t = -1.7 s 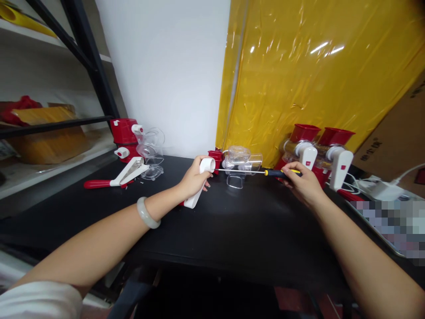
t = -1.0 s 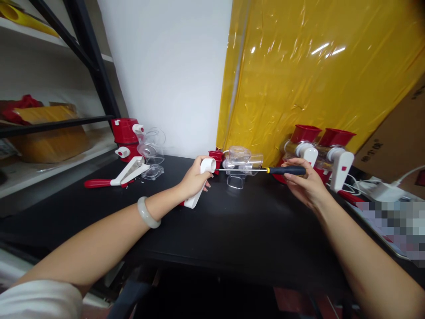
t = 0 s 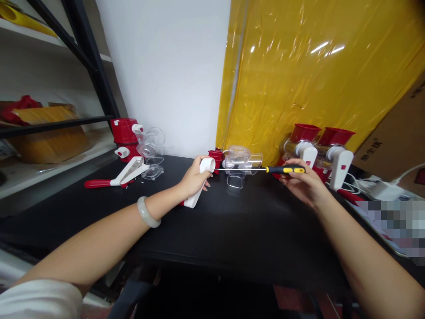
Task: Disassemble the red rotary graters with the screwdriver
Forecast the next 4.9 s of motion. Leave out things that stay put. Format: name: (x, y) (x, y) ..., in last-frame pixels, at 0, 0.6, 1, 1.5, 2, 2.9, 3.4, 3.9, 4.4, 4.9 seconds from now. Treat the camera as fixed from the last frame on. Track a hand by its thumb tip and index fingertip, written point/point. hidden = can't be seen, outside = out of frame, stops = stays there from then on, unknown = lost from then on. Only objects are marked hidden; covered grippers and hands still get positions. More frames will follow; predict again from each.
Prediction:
black and yellow screwdriver: (268, 169) (267, 170) (267, 170) (268, 170) (266, 171) (269, 169) (269, 172) (269, 175) (268, 180) (275, 181)
white crank handle with red grip: (201, 178) (200, 177) (200, 177) (200, 178) (200, 177) (202, 178) (202, 179) (206, 175) (212, 180) (213, 187)
left hand: (211, 175)/(210, 160) (210, 175)/(209, 160) (210, 176)/(210, 161) (210, 175)/(210, 161) (210, 175)/(209, 160) (211, 177)/(212, 161) (211, 176)/(212, 161) (215, 184)/(215, 163) (218, 191)/(220, 174) (215, 197)/(221, 181)
right hand: (288, 172)/(290, 164) (288, 174)/(291, 164) (286, 171)/(289, 165) (282, 171)/(286, 167) (286, 165)/(283, 170) (287, 164)/(289, 166) (287, 164)/(288, 168) (285, 166)/(287, 171) (282, 168)/(285, 172) (292, 171)/(292, 172)

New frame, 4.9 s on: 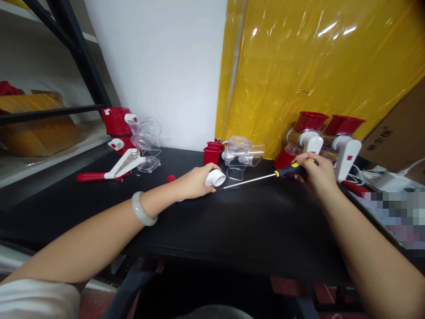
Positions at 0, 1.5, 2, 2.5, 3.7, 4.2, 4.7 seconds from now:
black and yellow screwdriver: (278, 174) (284, 163) (279, 165) (274, 165) (272, 166) (276, 163) (273, 157)
white crank handle with red grip: (212, 180) (200, 151) (200, 153) (198, 153) (195, 153) stops
left hand: (214, 190)/(221, 174) (210, 158)/(200, 136) (213, 162)/(198, 141) (211, 162)/(196, 142) (204, 160)/(190, 144) (204, 162)/(189, 144) (205, 161)/(186, 139)
right hand: (296, 162)/(296, 164) (316, 155)/(311, 161) (310, 156)/(307, 162) (305, 156)/(299, 162) (298, 159)/(292, 166) (308, 161)/(306, 158) (302, 165)/(310, 146)

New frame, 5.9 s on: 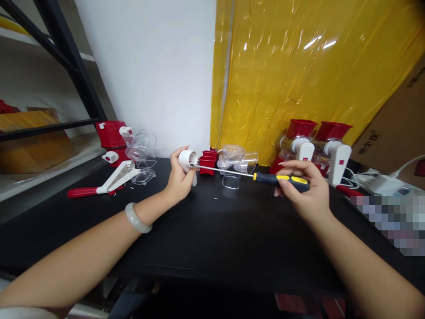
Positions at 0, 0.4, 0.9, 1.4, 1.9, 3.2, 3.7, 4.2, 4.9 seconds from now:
black and yellow screwdriver: (256, 177) (256, 174) (255, 168) (255, 173) (255, 170) (255, 178) (251, 176) (252, 176) (255, 172)
white crank handle with red grip: (189, 162) (189, 160) (191, 161) (194, 165) (193, 164) (193, 187) (192, 185) (192, 180) (189, 159)
left hand: (196, 167)/(186, 149) (194, 169)/(188, 149) (194, 170)/(193, 156) (195, 172)/(197, 152) (195, 171)/(196, 156) (208, 175)/(205, 174) (205, 172)/(203, 173) (198, 165)/(200, 168) (185, 157)/(187, 144)
right hand: (279, 181)/(283, 168) (282, 168)/(278, 178) (278, 175)/(280, 169) (279, 163)/(278, 179) (279, 171)/(277, 168) (280, 162)/(272, 175) (269, 177)/(270, 173) (273, 168)/(268, 178) (281, 183)/(280, 174)

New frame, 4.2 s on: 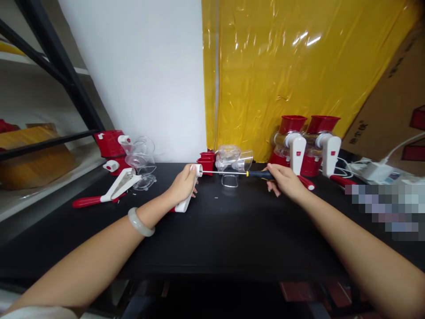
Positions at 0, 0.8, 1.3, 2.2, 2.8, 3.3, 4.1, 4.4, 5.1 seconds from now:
black and yellow screwdriver: (248, 174) (249, 169) (255, 171) (255, 173) (257, 169) (257, 171) (258, 168) (256, 165) (259, 166)
white crank handle with red grip: (191, 182) (186, 162) (187, 164) (187, 164) (186, 163) (187, 166) (191, 167) (186, 164) (190, 166)
left hand: (196, 167)/(199, 170) (182, 161)/(184, 148) (190, 172)/(181, 155) (192, 175)/(184, 159) (190, 172)/(181, 157) (193, 174)/(185, 160) (195, 175)/(188, 162) (192, 172)/(183, 158) (197, 176)/(188, 162)
right hand: (267, 164)/(264, 175) (274, 178)/(272, 169) (274, 160)/(273, 171) (278, 159)/(271, 170) (276, 167)/(280, 160) (278, 163)/(281, 168) (282, 156)/(286, 168) (283, 165)/(283, 160) (284, 164)/(283, 159)

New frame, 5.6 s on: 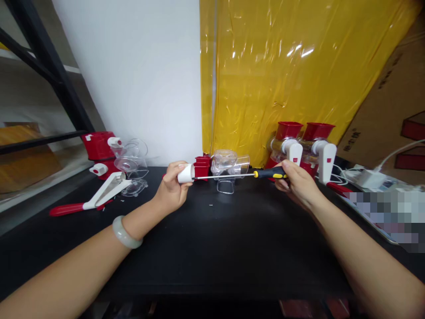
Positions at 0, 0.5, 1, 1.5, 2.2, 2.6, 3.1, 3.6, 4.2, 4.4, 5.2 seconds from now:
right hand: (282, 162)/(278, 173) (287, 160)/(272, 173) (288, 165)/(280, 167) (285, 173)/(288, 165) (289, 163)/(281, 169) (283, 170)/(284, 165) (282, 168)/(283, 164) (279, 165)/(278, 165) (283, 168)/(281, 165) (289, 173)/(286, 165) (284, 161)/(278, 171)

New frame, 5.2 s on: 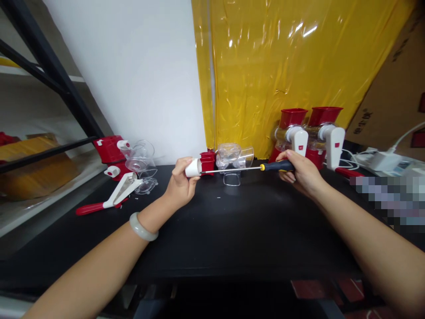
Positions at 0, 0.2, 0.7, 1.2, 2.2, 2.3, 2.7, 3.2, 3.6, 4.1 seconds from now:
right hand: (287, 149)/(281, 160) (284, 162)/(287, 152) (287, 158)/(283, 156) (280, 155)/(278, 158) (281, 152)/(277, 161) (283, 159)/(284, 155) (285, 149)/(278, 163) (297, 145)/(279, 162) (292, 161)/(288, 153) (290, 163)/(291, 150)

